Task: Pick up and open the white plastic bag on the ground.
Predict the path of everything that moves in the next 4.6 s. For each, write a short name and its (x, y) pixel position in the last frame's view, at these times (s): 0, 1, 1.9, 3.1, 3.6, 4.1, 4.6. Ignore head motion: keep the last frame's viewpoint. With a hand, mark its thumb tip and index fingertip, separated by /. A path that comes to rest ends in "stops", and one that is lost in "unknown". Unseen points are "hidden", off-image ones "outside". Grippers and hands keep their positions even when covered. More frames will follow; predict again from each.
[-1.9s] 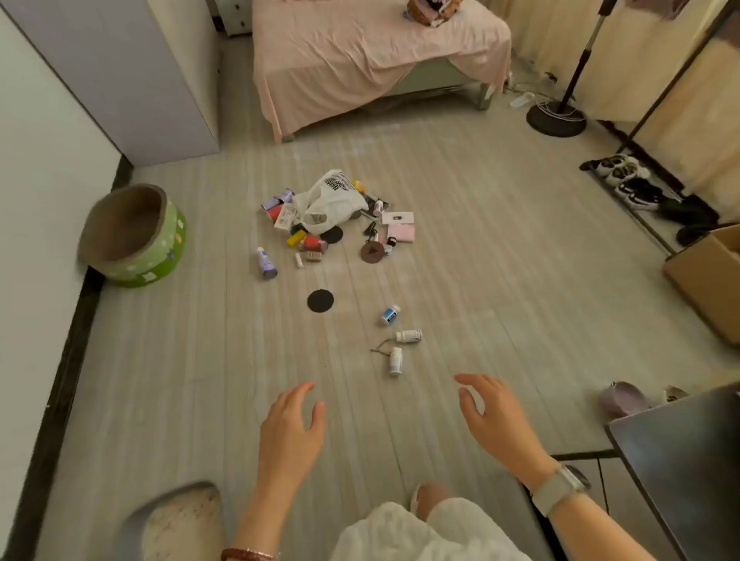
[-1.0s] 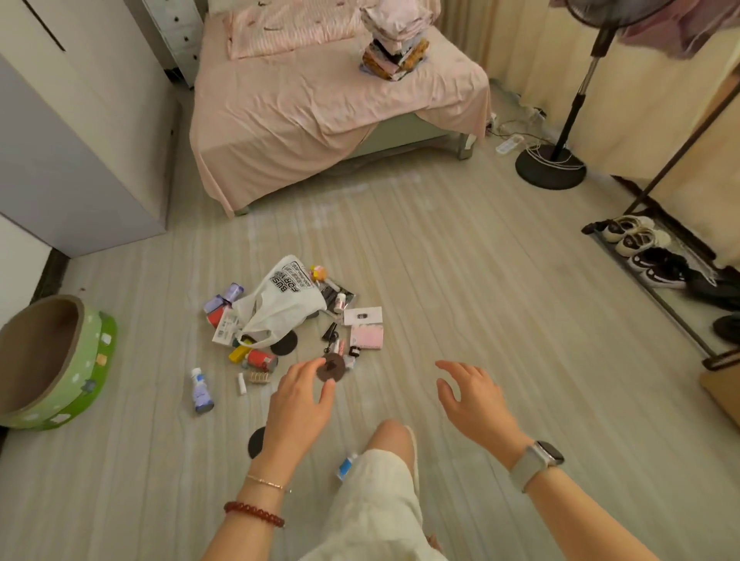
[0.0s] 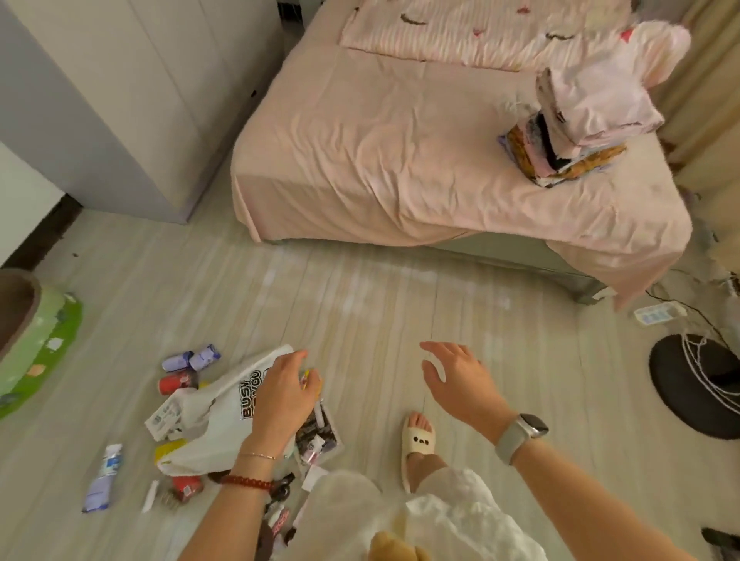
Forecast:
white plastic bag: (222, 416) (222, 416) (222, 416) (269, 401) (257, 399) (257, 386) (264, 372)
left hand: (313, 367)/(306, 349) (97, 334)/(87, 345) (180, 423)/(170, 453) (276, 387)/(268, 390) (230, 432)/(220, 459) (245, 422)/(249, 416) (244, 388)/(229, 404)
right hand: (424, 359)/(420, 337) (121, 257)/(112, 264) (181, 392)/(177, 412) (232, 432)/(215, 462) (209, 423)/(212, 438) (191, 405)/(209, 407) (224, 399)/(222, 392)

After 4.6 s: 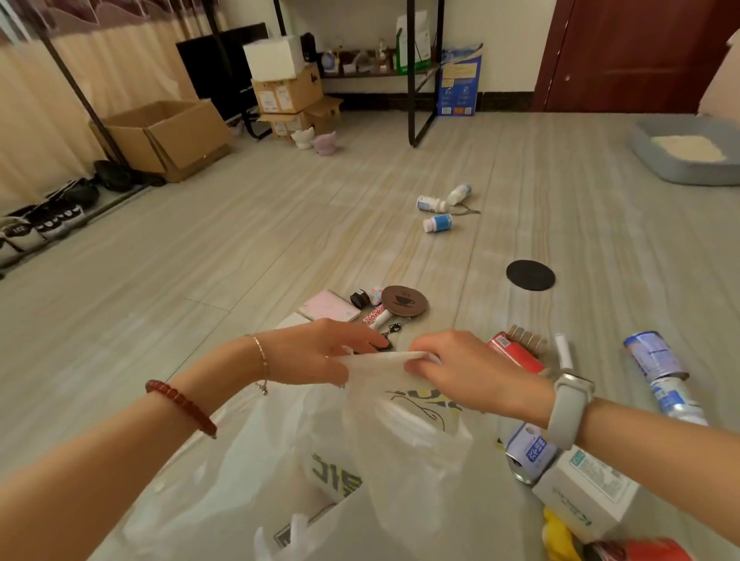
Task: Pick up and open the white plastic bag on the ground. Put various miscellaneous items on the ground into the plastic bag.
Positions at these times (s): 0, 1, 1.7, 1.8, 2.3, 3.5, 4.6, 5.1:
white plastic bag: (335, 468) (385, 465) outside outside outside outside outside outside
left hand: (350, 373)/(392, 348) (374, 442)/(377, 457) (376, 520)/(384, 518) (393, 543)/(395, 505) (369, 513)/(366, 497) outside/(385, 552) (368, 537)/(353, 505) outside/(398, 531)
right hand: (404, 360)/(414, 380) (438, 449)/(422, 444) (461, 554)/(432, 518) outside/(437, 520) outside (500, 501)/(500, 508) (452, 541)/(418, 508) (466, 536)/(439, 526)

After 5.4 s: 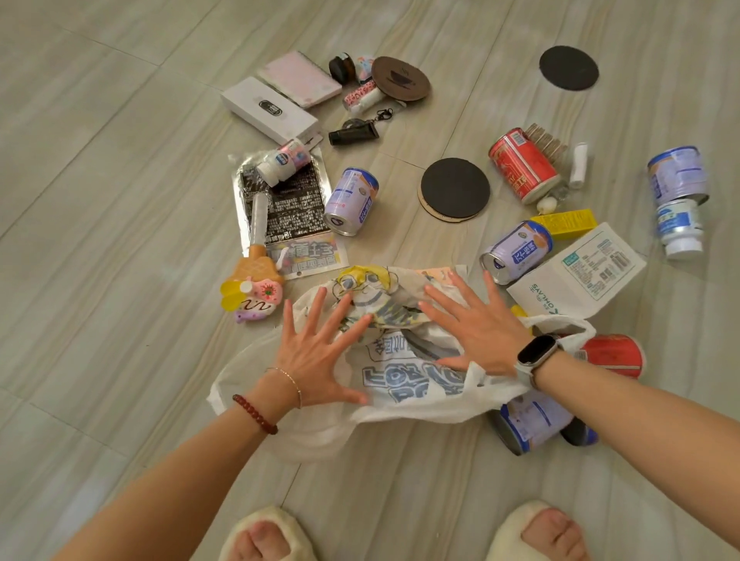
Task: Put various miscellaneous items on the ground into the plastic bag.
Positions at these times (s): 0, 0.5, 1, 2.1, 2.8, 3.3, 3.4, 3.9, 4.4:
white plastic bag: (387, 364) (347, 392) (369, 394) (318, 393) (322, 360) (319, 371) (321, 378) (329, 378) (330, 384)
peach illustrated card packet: (439, 278) (439, 278) (410, 292) (331, 389) (337, 359) stops
orange and pink toy with clear tube: (256, 276) (256, 276) (256, 276) (256, 266) (307, 357) (288, 379) stops
lavender can with blue rim: (350, 201) (350, 201) (350, 201) (350, 201) (350, 201) (343, 192) (340, 196) (345, 381) (348, 424)
left hand: (374, 396)/(367, 311) (283, 467)/(295, 360) (354, 358)/(361, 315) (275, 285)/(235, 249) (292, 391)/(319, 335) (312, 308)/(315, 277) (306, 312)/(313, 282) (298, 310)/(308, 282) (285, 267)/(281, 255)
right hand: (438, 361)/(435, 309) (408, 391)/(404, 367) (419, 305)/(411, 259) (398, 421)/(362, 383) (415, 227)/(413, 215) (326, 197)/(376, 173) (330, 204)/(366, 177) (369, 403)/(325, 361) (341, 296)/(330, 280)

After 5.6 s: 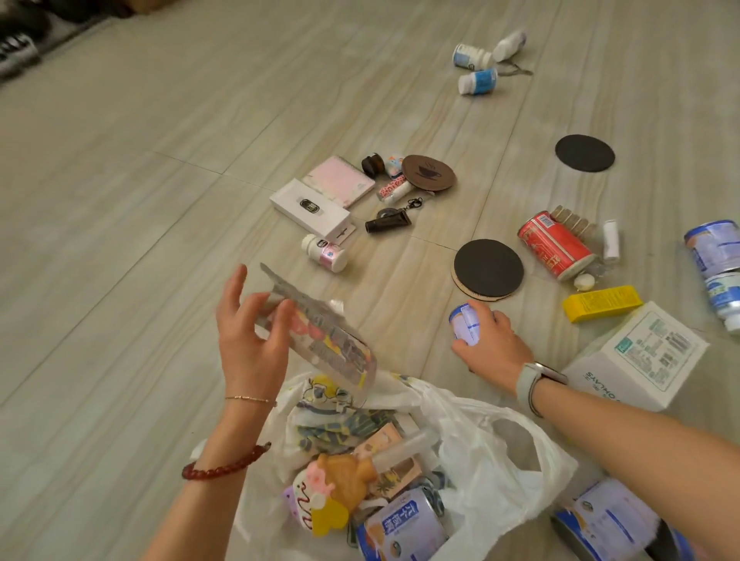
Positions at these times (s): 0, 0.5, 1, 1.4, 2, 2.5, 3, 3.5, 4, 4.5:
white plastic bag: (393, 474) (393, 474) (373, 518) (371, 503) (335, 491) (347, 454) (352, 431) (332, 365) (336, 373) (344, 381)
black and silver foil packet: (321, 333) (341, 414) (366, 507) (353, 388) stops
lavender can with blue rim: (469, 325) (434, 308) (394, 407) (357, 445) (328, 322) stops
left hand: (292, 299)/(288, 303) (293, 284)/(281, 306) (338, 403)/(324, 378) (296, 404)/(283, 389) (265, 373)/(269, 371) (276, 361)/(266, 341) outside/(345, 495) (350, 458)/(342, 427) (308, 446)/(295, 466) (506, 376)/(501, 349)
right hand: (459, 339)/(469, 302) (433, 303)/(429, 274) (383, 432)/(374, 363) (351, 479)/(331, 408) (351, 398)/(351, 339) (388, 342)/(382, 298) outside/(384, 534) (431, 430)/(395, 427) (448, 400)/(435, 404) (536, 387)/(520, 371)

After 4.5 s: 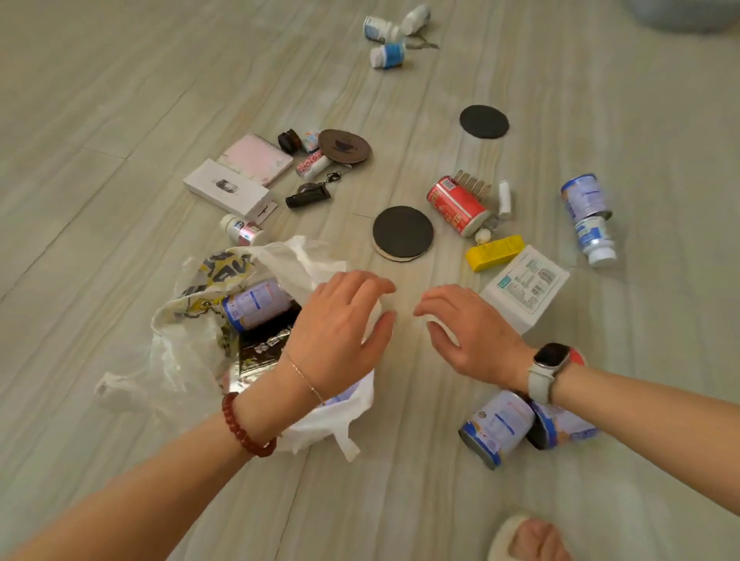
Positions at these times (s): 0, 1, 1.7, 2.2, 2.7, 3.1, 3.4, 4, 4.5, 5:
white plastic bag: (249, 347) (249, 347) (249, 347) (289, 331) (243, 333) (243, 333) (243, 333) (243, 333) (243, 333) (282, 335)
lavender can with blue rim: (497, 428) (458, 374) (252, 338) (255, 330) stops
lavender can with blue rim: (561, 423) (493, 422) (291, 301) (330, 281) stops
white box with teal print: (523, 289) (523, 289) (523, 289) (523, 289) (523, 289) (526, 285) (510, 286) (328, 297) (247, 301) (274, 323)
red can: (575, 357) (575, 357) (575, 357) (575, 357) (575, 357) (529, 368) (530, 368) (440, 329) (308, 329) (322, 306)
left hand: (392, 309)/(390, 288) (459, 412)/(451, 348) (249, 340)/(232, 323) (180, 313)/(168, 312) (407, 277)/(407, 243) (561, 326)/(525, 265) (527, 308)/(517, 261) (298, 318)/(327, 253) (270, 335)/(230, 295) (282, 356)/(254, 297)
right hand: (428, 320)/(416, 309) (471, 428)/(480, 399) (314, 320)/(297, 307) (354, 310)/(332, 289) (467, 276)/(453, 251) (544, 415)/(536, 361) (540, 390)/(533, 351) (438, 355)/(426, 298) (280, 321)/(310, 322) (337, 303)/(357, 254)

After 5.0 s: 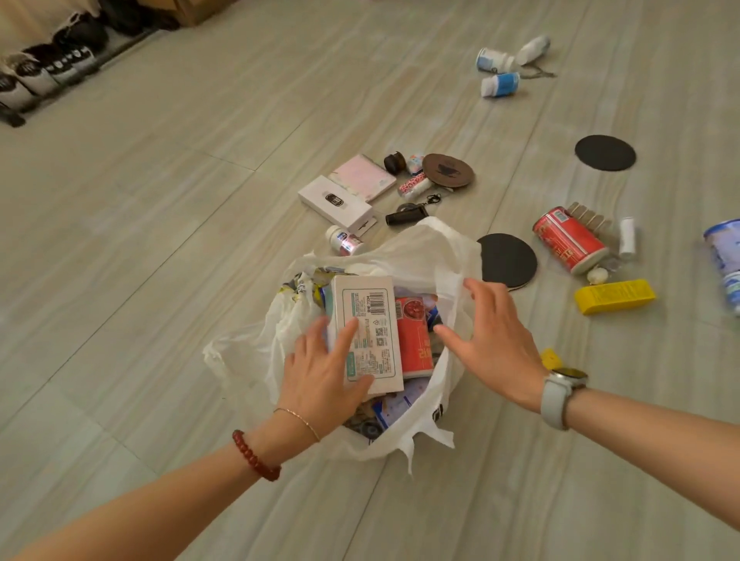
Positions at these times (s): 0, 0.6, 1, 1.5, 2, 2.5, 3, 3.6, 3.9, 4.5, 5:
white plastic bag: (358, 347) (370, 350) (380, 347) (378, 354) (368, 329) (362, 338) (335, 326) stops
white box with teal print: (365, 334) (367, 336) (384, 343) (371, 340) (351, 374) (342, 359) (352, 352) stops
small yellow toy figure: (550, 360) (550, 360) (550, 360) (550, 360) (550, 360) (550, 360) (550, 360) (622, 343) (624, 338) (646, 333) (449, 366)
stack of round black coasters: (505, 261) (505, 261) (505, 261) (505, 261) (505, 261) (505, 261) (505, 261) (510, 256) (509, 256) (604, 298) (348, 303)
left hand: (374, 368)/(355, 306) (379, 343)/(364, 288) (383, 342)/(363, 277) (294, 334)/(283, 359) (236, 292)/(245, 298) (278, 297)/(250, 277) (549, 370)/(559, 347) (530, 296)/(516, 261) (516, 279)/(508, 265) (576, 254)/(582, 243) (316, 272)/(324, 260)
right hand: (436, 324)/(461, 278) (467, 237)/(466, 250) (500, 216)/(499, 220) (350, 384)/(364, 312) (370, 426)/(343, 385) (362, 362)/(341, 328) (554, 398)/(520, 353) (580, 381)/(584, 354) (579, 378)/(586, 353) (586, 342)/(598, 313) (409, 358)/(415, 327)

